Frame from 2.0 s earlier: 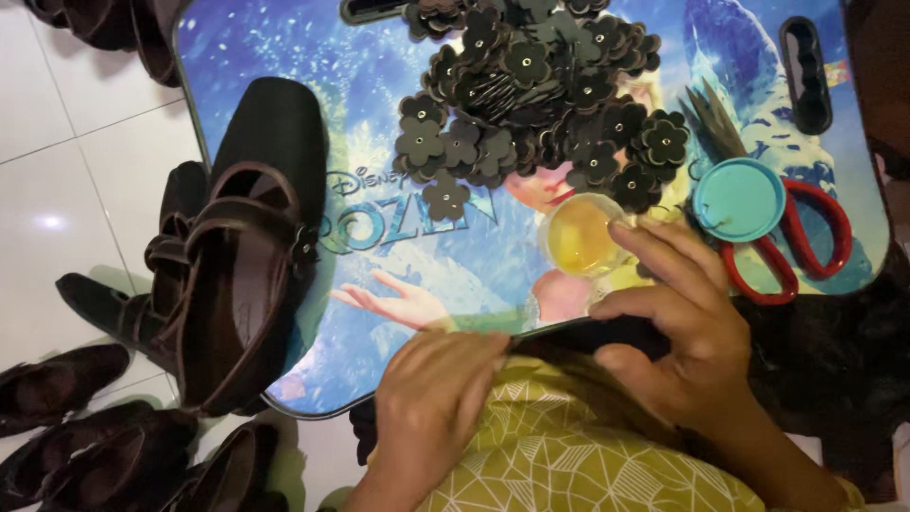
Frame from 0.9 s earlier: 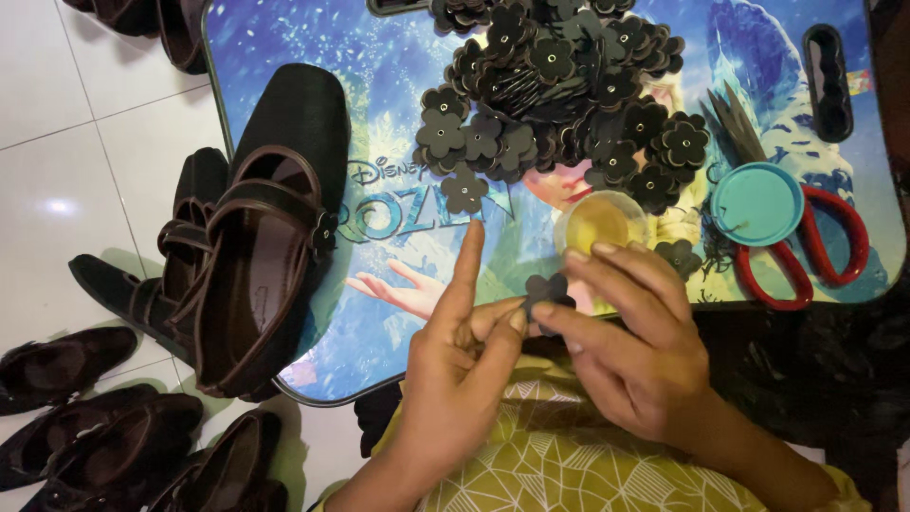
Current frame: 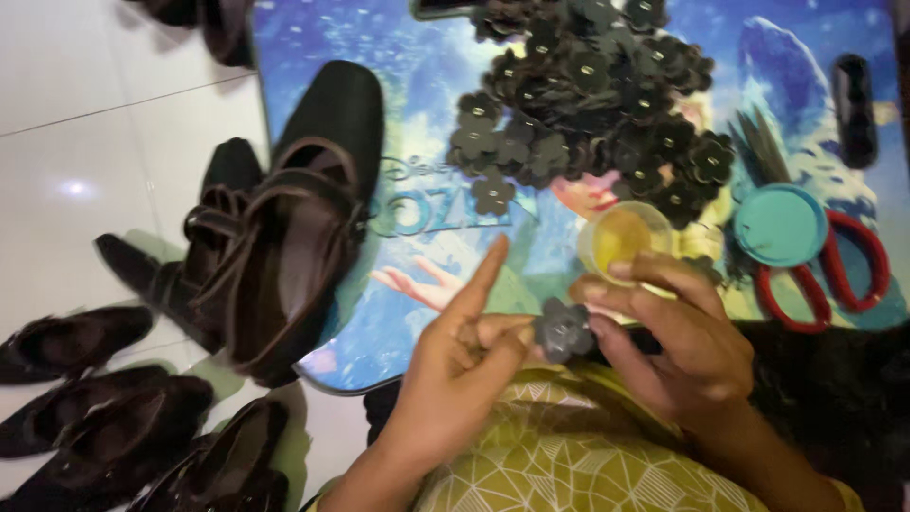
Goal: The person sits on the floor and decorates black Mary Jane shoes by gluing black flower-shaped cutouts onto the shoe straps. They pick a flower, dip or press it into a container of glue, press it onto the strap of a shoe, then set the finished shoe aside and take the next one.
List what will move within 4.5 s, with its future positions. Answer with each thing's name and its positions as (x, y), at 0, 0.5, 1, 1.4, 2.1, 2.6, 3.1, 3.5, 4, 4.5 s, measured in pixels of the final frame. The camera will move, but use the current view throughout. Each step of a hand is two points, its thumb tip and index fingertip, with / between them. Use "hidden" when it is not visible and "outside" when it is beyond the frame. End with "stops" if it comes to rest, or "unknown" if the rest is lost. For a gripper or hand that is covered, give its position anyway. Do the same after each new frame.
black Mary Jane shoe with brown trim: (301, 220) (318, 205) (325, 174) (358, 248) (422, 310) (410, 317) (411, 316) (412, 320) stops
black flower cutout with metal stud: (563, 330) (587, 293) (595, 292) (479, 307) (453, 347) (449, 342) (441, 344) (440, 344) (437, 345) (442, 351)
left hand: (521, 339)/(496, 245) (303, 232)/(279, 131) (307, 174)/(286, 167) (394, 314)/(338, 250) (423, 382)/(417, 349) (443, 395)/(426, 343) (439, 377)/(420, 342) (436, 365)/(415, 350) (430, 362)/(408, 358) (436, 372)/(412, 368)
right hand: (602, 317)/(599, 288) (618, 287)/(645, 237) (638, 301)/(672, 206) (516, 300)/(528, 202) (493, 342)/(466, 233) (481, 338)/(460, 227) (471, 345)/(462, 228) (475, 348)/(451, 241) (469, 344)/(453, 247) (470, 378)/(459, 235)

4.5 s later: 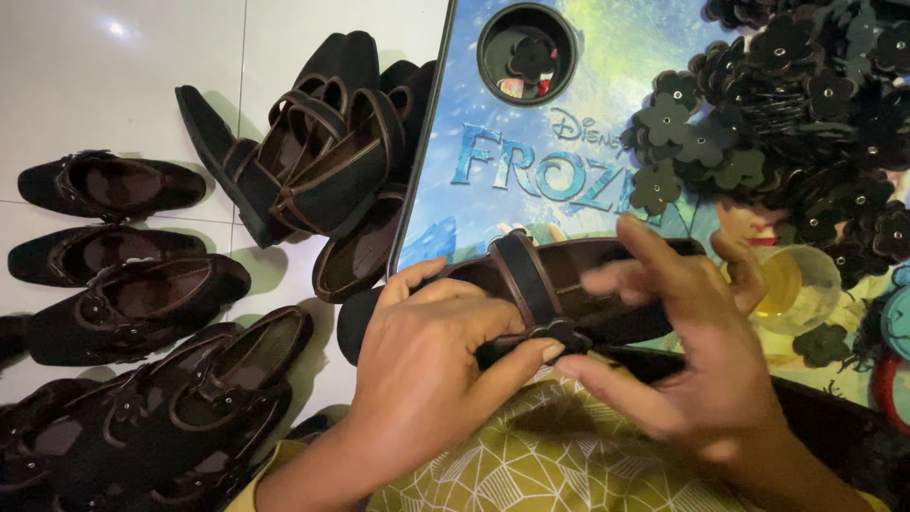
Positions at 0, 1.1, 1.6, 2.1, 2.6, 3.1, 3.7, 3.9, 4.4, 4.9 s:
black Mary Jane shoe with brown trim: (520, 296) (539, 264) (552, 282) (540, 282) (509, 280) (585, 261) stops
black flower cutout with metal stud: hidden hidden hidden hidden hidden hidden hidden hidden (771, 213) (720, 289)
left hand: (548, 357)/(515, 342) (542, 337)/(524, 312) (552, 368)/(531, 331) (539, 356)/(523, 328) (504, 355)/(492, 338) (531, 274)/(483, 256) (750, 121)/(781, 103) (744, 127)/(785, 93) (728, 219)/(763, 201) (683, 313)/(673, 215)
right hand: (572, 373)/(633, 227) (559, 329)/(603, 242) (561, 356)/(621, 263) (543, 349)/(576, 284) (638, 368)/(721, 316) (714, 331)/(794, 275) (683, 345)/(735, 293) (684, 346)/(734, 297) (698, 369)/(744, 348) (790, 378)/(762, 344)

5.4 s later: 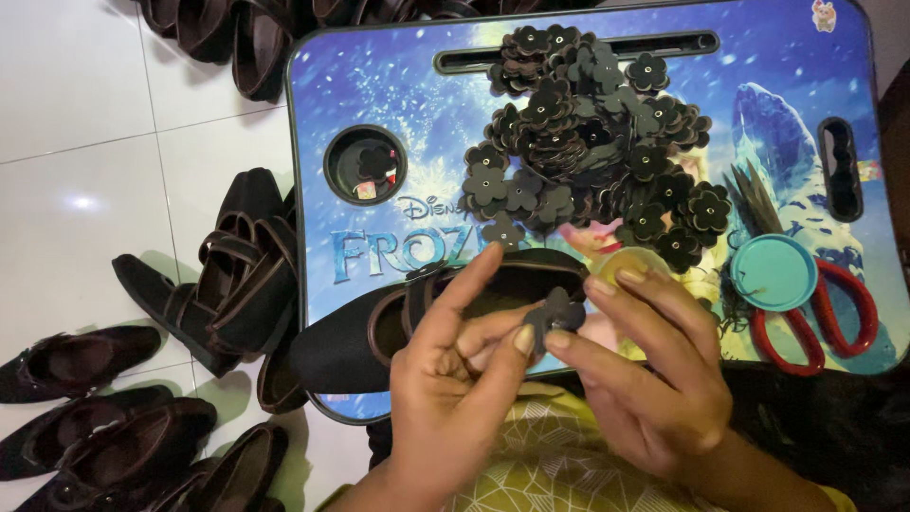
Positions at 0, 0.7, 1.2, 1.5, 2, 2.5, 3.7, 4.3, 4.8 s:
black Mary Jane shoe with brown trim: (427, 316) (427, 316) (427, 316) (427, 316) (432, 319) (428, 310) (434, 304) (446, 313) (437, 320)
black flower cutout with metal stud: hidden hidden hidden hidden (478, 362) (480, 336) (480, 336) (483, 357) hidden
black flower cutout with metal stud: (555, 319) (530, 320) (507, 335) (475, 345) (487, 342) (474, 297) (465, 297) (471, 331) (448, 354)
left hand: (522, 338)/(490, 254) (501, 336)/(474, 257) (474, 342)/(450, 260) (446, 352)/(425, 267) (441, 354)/(417, 317) (414, 258)/(416, 207) (461, 300)/(421, 207) (469, 338)/(432, 243) (465, 361)/(433, 275)
right hand: (579, 354)/(558, 335) (564, 360)/(540, 345) (554, 338)/(574, 314) (526, 346)/(521, 321) (525, 345)/(533, 217) (509, 287)/(502, 158) (492, 288)/(494, 160) (497, 331)/(494, 210) (554, 337)/(578, 203)

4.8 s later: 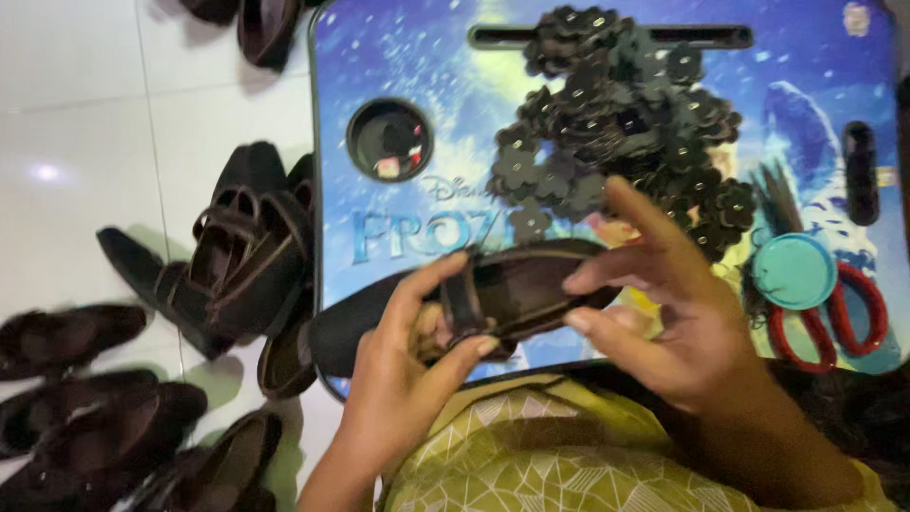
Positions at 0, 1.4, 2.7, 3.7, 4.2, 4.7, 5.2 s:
black flower cutout with metal stud: hidden (666, 267) (609, 366) (613, 351) (615, 354) (613, 354) (603, 360)
left hand: (486, 349)/(455, 260) (444, 353)/(386, 282) (592, 377)/(604, 346) (586, 366)/(567, 286) (585, 369)/(560, 284) (584, 365)/(557, 282) (572, 367)/(545, 281)
right hand: (583, 327)/(620, 190) (702, 286)/(829, 178) (628, 356)/(661, 320) (650, 395)/(631, 367) (657, 401)/(636, 370) (649, 407)/(625, 376) (671, 400)/(653, 371)

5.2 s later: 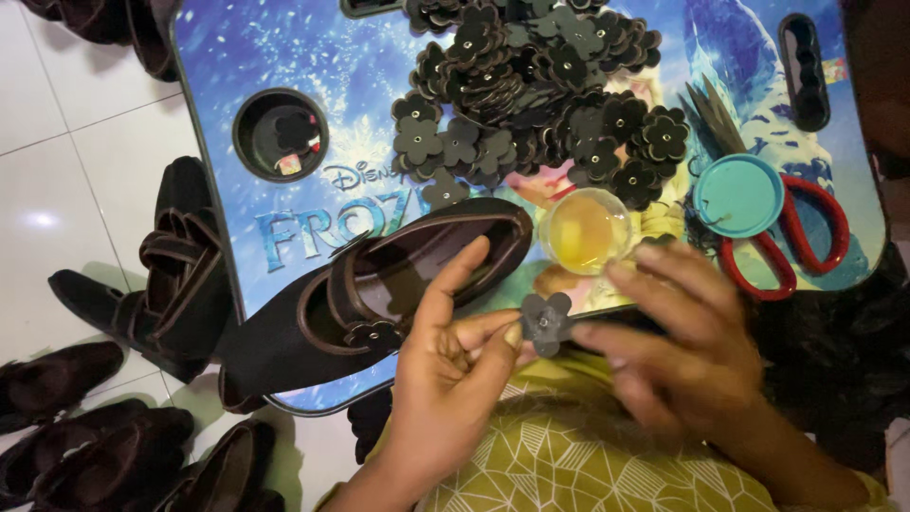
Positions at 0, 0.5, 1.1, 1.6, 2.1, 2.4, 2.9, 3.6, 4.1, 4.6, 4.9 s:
black Mary Jane shoe with brown trim: (377, 299) (377, 299) (382, 292) (383, 322) (374, 338) (375, 341) (386, 336) (392, 335) (395, 333) (399, 327) (399, 326)
black flower cutout with metal stud: (373, 336) (381, 331) (391, 325) hidden hidden hidden hidden hidden hidden hidden hidden
black flower cutout with metal stud: (545, 323) (503, 359) (434, 270) (449, 323) (454, 348) (446, 350) (445, 356) (454, 355) stops
left hand: (512, 336)/(478, 252) (467, 371)/(441, 270) (359, 271)/(301, 206) (390, 324)/(349, 249) (392, 343)/(353, 265) (396, 347)/(353, 267) (449, 359)/(367, 268) (452, 369)/(373, 280) (448, 374)/(375, 282) (451, 364)/(386, 280) (454, 363)/(394, 288)
right hand: (616, 353)/(586, 329) (527, 344)/(539, 325) (466, 265)/(442, 165) (476, 312)/(422, 201) (483, 341)/(395, 207) (477, 331)/(373, 219) (469, 342)/(359, 233) (483, 362)/(454, 235) (478, 366)/(445, 241) (478, 369)/(440, 244) (464, 330)/(422, 297)

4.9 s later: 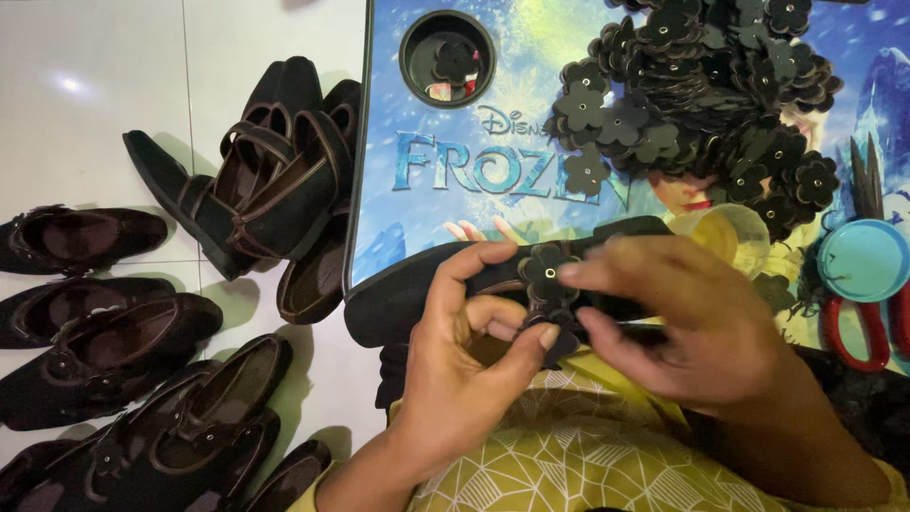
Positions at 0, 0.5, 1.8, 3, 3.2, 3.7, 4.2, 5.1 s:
black Mary Jane shoe with brown trim: (512, 284) (524, 271) (521, 246) (513, 245) (517, 251) (523, 216) (302, 215) (33, 265)
black flower cutout with metal stud: (552, 330) (542, 290) (520, 256) (510, 243) (528, 250) hidden hidden hidden
left hand: (549, 338)/(505, 249) (534, 293)/(502, 220) (523, 291)/(467, 161) (402, 268)/(305, 215) (403, 270)/(329, 217) (415, 246)/(342, 188) (158, 264)/(101, 221) outside
right hand: (578, 307)/(570, 260) (556, 258)/(563, 213) (544, 337)/(677, 185) (527, 216)/(492, 186) (569, 242)/(518, 196) (582, 233)/(619, 163) (490, 249)/(483, 172) (530, 206)/(534, 140)

